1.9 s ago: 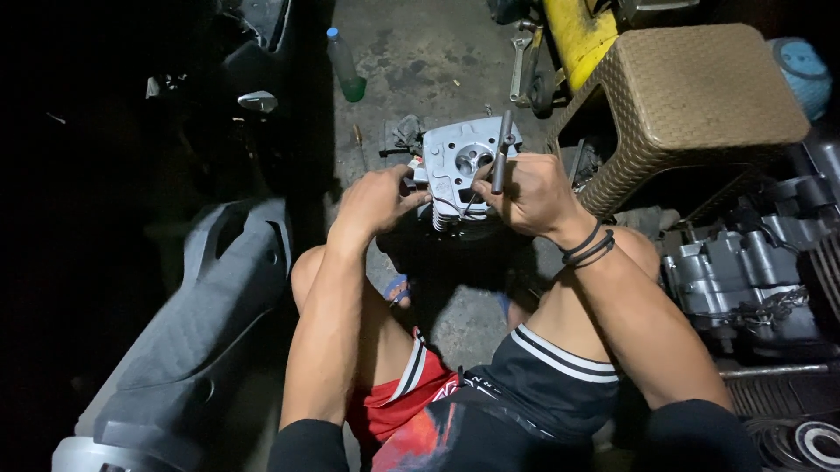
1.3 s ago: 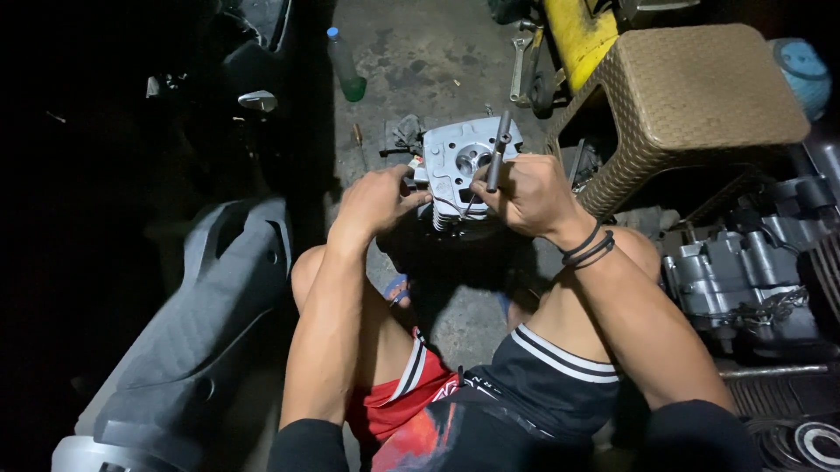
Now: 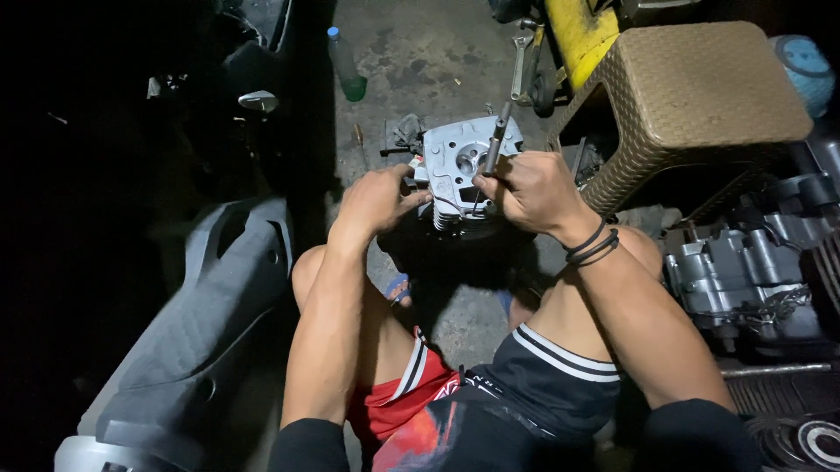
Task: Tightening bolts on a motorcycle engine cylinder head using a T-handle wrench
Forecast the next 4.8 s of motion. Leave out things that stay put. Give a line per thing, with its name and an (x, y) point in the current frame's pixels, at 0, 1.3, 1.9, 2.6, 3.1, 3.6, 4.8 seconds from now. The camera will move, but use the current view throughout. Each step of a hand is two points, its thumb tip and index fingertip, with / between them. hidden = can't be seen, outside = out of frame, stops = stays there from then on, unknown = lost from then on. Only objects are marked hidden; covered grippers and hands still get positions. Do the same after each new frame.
metal T-handle wrench: (493, 149) (506, 141) (563, 123) (527, 113) (518, 109) (520, 111) (469, 127)
right hand: (481, 176)/(497, 185) (499, 151)/(513, 165) (555, 130)/(546, 144) (514, 112)/(506, 126) (499, 116)/(494, 138) (503, 116)/(497, 139) (472, 130)/(474, 139)

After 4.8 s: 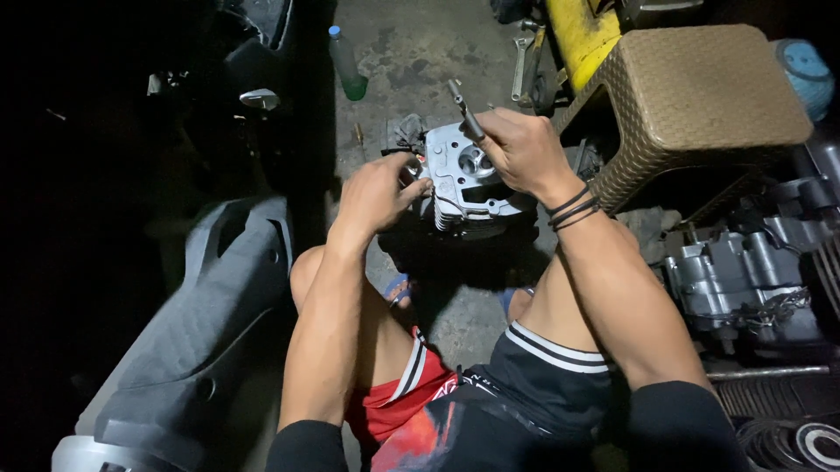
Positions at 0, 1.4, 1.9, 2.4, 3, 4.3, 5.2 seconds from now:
metal T-handle wrench: (472, 123) (431, 150) (456, 114) (455, 114) (447, 128) (434, 135) (434, 135)
left hand: (423, 186)/(414, 170) (419, 184)/(404, 172) (425, 187)/(415, 172) (426, 187)/(415, 172) (431, 162)/(424, 148) (426, 155)/(414, 158) (424, 157)/(413, 158)
right hand: (476, 126)/(478, 135) (452, 156)/(456, 147) (465, 136)/(469, 130) (468, 136)/(469, 127) (460, 142)/(462, 136) (472, 157)/(479, 156) (472, 157)/(478, 157)

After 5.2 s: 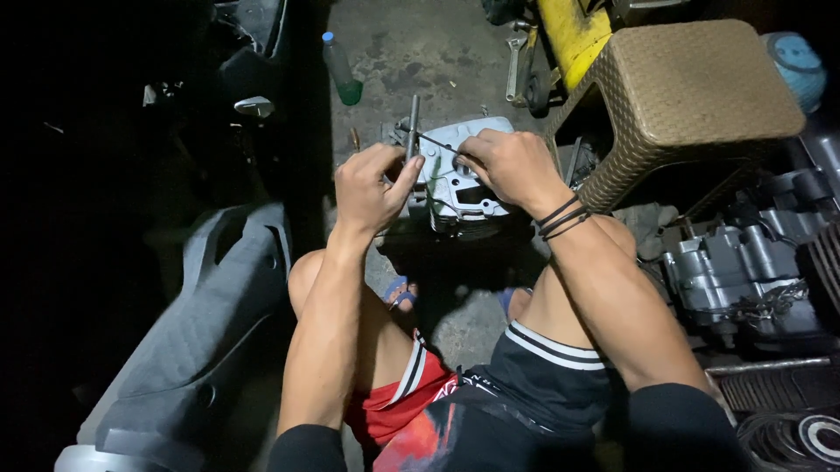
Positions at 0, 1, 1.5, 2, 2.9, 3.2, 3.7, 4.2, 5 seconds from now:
metal T-handle wrench: (428, 138) (441, 137) (457, 137) stops
left hand: (418, 159)/(407, 160) (425, 159)/(420, 154) (439, 159)/(436, 153) (422, 140)/(418, 126) (420, 141)/(413, 125) (418, 140)/(411, 125) (417, 141)/(411, 129) (418, 144)/(415, 136) (421, 154)/(421, 152)
right hand: (466, 158)/(473, 158) (492, 136)/(493, 126) (477, 157)/(475, 150) (468, 159)/(473, 149) stops

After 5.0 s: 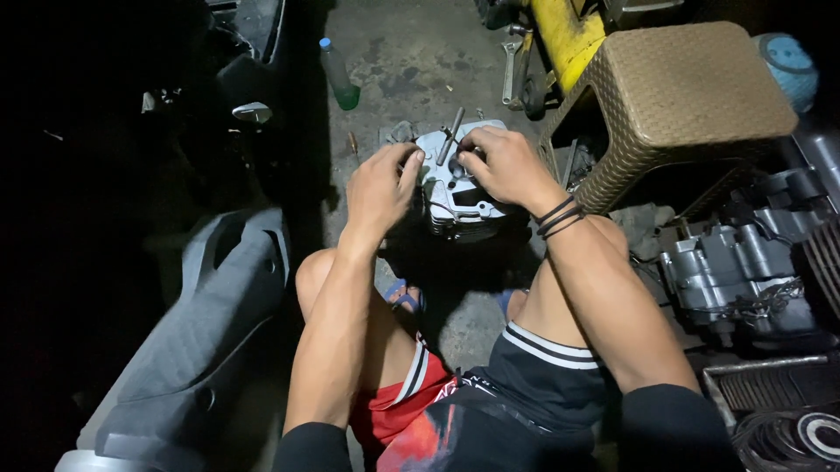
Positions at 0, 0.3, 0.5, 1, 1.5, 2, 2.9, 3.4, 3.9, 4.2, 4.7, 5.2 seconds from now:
metal T-handle wrench: (454, 142) (450, 142) (449, 143) (505, 110) (541, 102) (537, 102) (533, 107) (517, 100) stops
left hand: (417, 156)/(417, 155) (415, 157)/(416, 154) (410, 156)/(412, 151) (433, 167)/(428, 152) (446, 163)/(443, 153) (444, 162)/(444, 153) (442, 163)/(441, 150) (425, 150)/(422, 142) (425, 151)/(423, 141) (425, 152)/(424, 141) (428, 158)/(425, 153) (433, 162)/(430, 156)
right hand: (466, 158)/(468, 151) (468, 157)/(462, 152) (465, 159)/(468, 154) (474, 108)/(483, 110) (566, 81)/(565, 82) (560, 83)/(558, 79) (546, 90)/(551, 88) (515, 102)/(520, 91) (520, 98)/(526, 92) (520, 97)/(525, 94) (505, 107)/(512, 78) (503, 106)/(512, 75)

